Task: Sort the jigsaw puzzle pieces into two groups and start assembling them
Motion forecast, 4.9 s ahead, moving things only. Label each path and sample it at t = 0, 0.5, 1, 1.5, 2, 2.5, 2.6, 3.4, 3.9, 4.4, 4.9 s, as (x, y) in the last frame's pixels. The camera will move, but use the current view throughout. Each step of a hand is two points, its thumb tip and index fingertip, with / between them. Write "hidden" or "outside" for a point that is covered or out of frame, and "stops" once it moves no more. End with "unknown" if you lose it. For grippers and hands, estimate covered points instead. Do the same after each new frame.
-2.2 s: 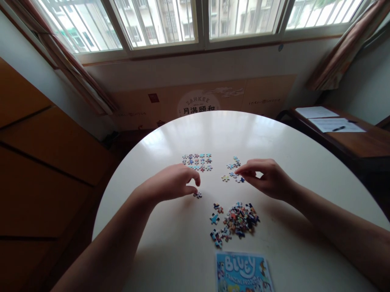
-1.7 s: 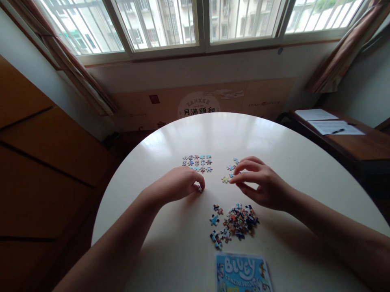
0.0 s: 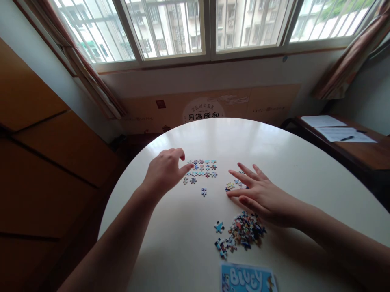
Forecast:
purple and white puzzle piece: (204, 192) (204, 192) (202, 191) (199, 184) stops
dark multicolored puzzle piece: (230, 194) (237, 185) (237, 185) (237, 185) (237, 185) hidden hidden hidden hidden hidden hidden
light blue puzzle piece: (219, 227) (219, 227) (219, 227) (219, 227) (219, 227) (218, 227) (217, 219) (232, 185) stops
black and blue puzzle piece: (219, 244) (219, 244) (219, 244) (219, 244) (219, 244) (219, 244) (219, 244) (219, 237) (219, 233) (217, 208) (218, 209)
blue and navy puzzle piece: (223, 253) (223, 253) (223, 253) (223, 253) (223, 253) (223, 253) (223, 253) (223, 254) (222, 241) (220, 212) (220, 213)
left hand: (192, 165)/(184, 162) (201, 178)/(197, 156) (203, 190)/(201, 160) (200, 183)/(197, 157) (198, 169)/(194, 152) (203, 182)/(200, 159) (204, 180)/(200, 160) (219, 249)/(201, 236) (218, 237)/(200, 226) (212, 203)/(217, 199) (214, 209)/(220, 210)
right hand: (238, 202)/(229, 198) (252, 180)/(238, 183) (264, 170)/(248, 180) (257, 172)/(245, 182) (253, 181)/(241, 188) (232, 236)/(219, 230) (231, 228)/(219, 220) (239, 215)/(236, 217) (237, 246)/(228, 241) (236, 206)/(231, 207) (239, 201)/(233, 205)

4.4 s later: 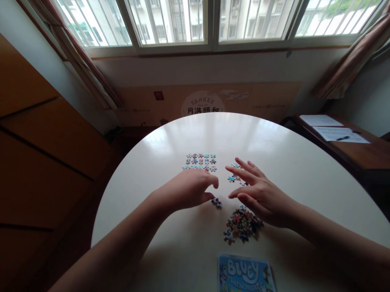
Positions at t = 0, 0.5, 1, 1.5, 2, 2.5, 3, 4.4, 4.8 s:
black and blue puzzle piece: (215, 201) (217, 202) (214, 203) (215, 204) (213, 204) (215, 201) (210, 192) (206, 176) (206, 176)
blue and navy puzzle piece: (219, 205) (218, 206) (215, 209) (215, 209) (215, 210) (211, 213) stops
left hand: (210, 197)/(215, 193) (213, 203)/(218, 204) (210, 198)/(212, 201) (208, 207)/(214, 211) (209, 209)/(219, 212) (213, 193)/(213, 195) (207, 191)/(215, 198) (198, 171)/(200, 172) (199, 176)/(202, 176)

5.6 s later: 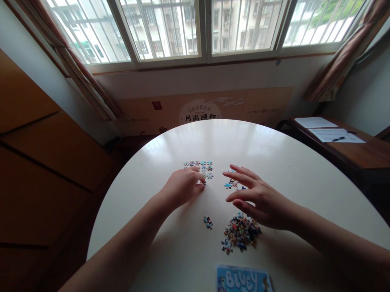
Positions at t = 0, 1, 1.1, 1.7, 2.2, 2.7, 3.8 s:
blue and navy puzzle piece: (208, 222) (210, 224) (213, 222) (231, 191) (231, 191) hidden hidden
pale blue and orange puzzle piece: (227, 247) (227, 247) (227, 247) (227, 247) (227, 247) (226, 245) (209, 205)
left hand: (202, 186)/(205, 186) (205, 220)/(201, 215) (208, 219)/(202, 215) (219, 188)/(213, 190) (220, 224)/(207, 222) (217, 240)/(206, 232) (204, 199)/(204, 195)
right hand: (235, 203)/(228, 204) (235, 198)/(233, 201) (241, 188)/(237, 192) (240, 182)/(235, 190) (238, 189)/(236, 195) (239, 196)/(236, 201) (239, 196)/(237, 200)

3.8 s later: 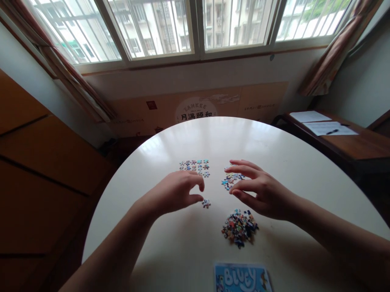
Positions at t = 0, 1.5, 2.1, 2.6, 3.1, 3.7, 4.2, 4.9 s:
pale blue and orange puzzle piece: (206, 204) (207, 181) stops
pink and orange puzzle piece: hidden hidden hidden (230, 223) (230, 220) (231, 194) stops
left hand: (201, 198)/(200, 194) (204, 182)/(207, 183) (206, 182)/(208, 182) (231, 227)/(226, 217) (228, 224)/(228, 221) (221, 193)/(225, 191) (229, 207)/(236, 210) (230, 211)/(233, 206)
right hand: (235, 193)/(233, 197) (235, 194)/(233, 198) (235, 195)/(232, 198) (242, 200)/(240, 205) (245, 201)/(242, 206) (257, 213)/(252, 215) (255, 216)/(250, 215) (259, 216)/(259, 215)

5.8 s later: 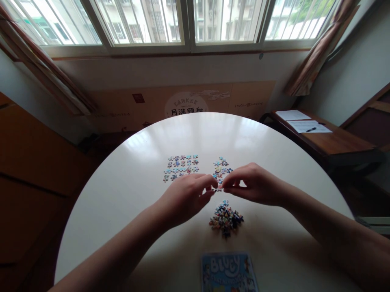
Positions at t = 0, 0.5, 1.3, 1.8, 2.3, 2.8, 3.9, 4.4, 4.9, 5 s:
black, white and orange puzzle piece: (216, 189) (193, 190) (160, 192) (162, 191) (162, 189) (162, 190) hidden (162, 187) stops
dark navy puzzle piece: hidden hidden hidden hidden (239, 225) (239, 227) (219, 189) (220, 189) (218, 194) (218, 195)
left hand: (212, 191)/(215, 193) (179, 171)/(184, 171) (163, 193)/(156, 187) (164, 193)/(154, 188) (166, 188)/(154, 185) (166, 190)/(152, 187) (205, 190)/(196, 193) (211, 217)/(196, 223) (214, 198)/(215, 201) (213, 199)/(215, 201)
right hand: (226, 193)/(223, 193) (240, 216)/(232, 222) (251, 227)/(248, 234) (249, 233)/(247, 229) (244, 225)/(244, 225) (244, 226)/(242, 224) (221, 192)/(218, 193) (221, 196)/(218, 190) (219, 201)/(223, 196) (219, 201)/(223, 196)

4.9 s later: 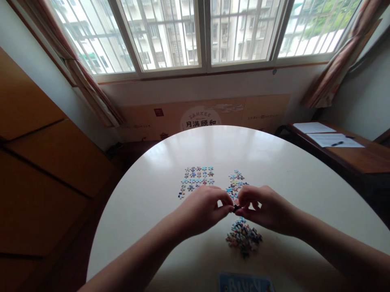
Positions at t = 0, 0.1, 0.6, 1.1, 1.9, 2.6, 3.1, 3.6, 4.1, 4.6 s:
dark navy puzzle piece: (236, 208) (236, 208) (234, 208) (232, 208) (215, 210) (192, 202) (193, 202) (191, 195) stops
left hand: (231, 210)/(233, 214) (231, 212)/(233, 214) (211, 211)/(207, 218) (228, 210)/(233, 212) (210, 212)/(215, 214) (185, 192)/(184, 194) (190, 205)/(193, 204) (187, 197)/(190, 197) (182, 195)/(171, 198) (193, 195)/(177, 194)
right hand: (237, 215)/(241, 210) (237, 215)/(241, 210) (241, 198)/(235, 192) (244, 193)/(238, 193) (232, 221)/(219, 213) (238, 214)/(234, 212) stops

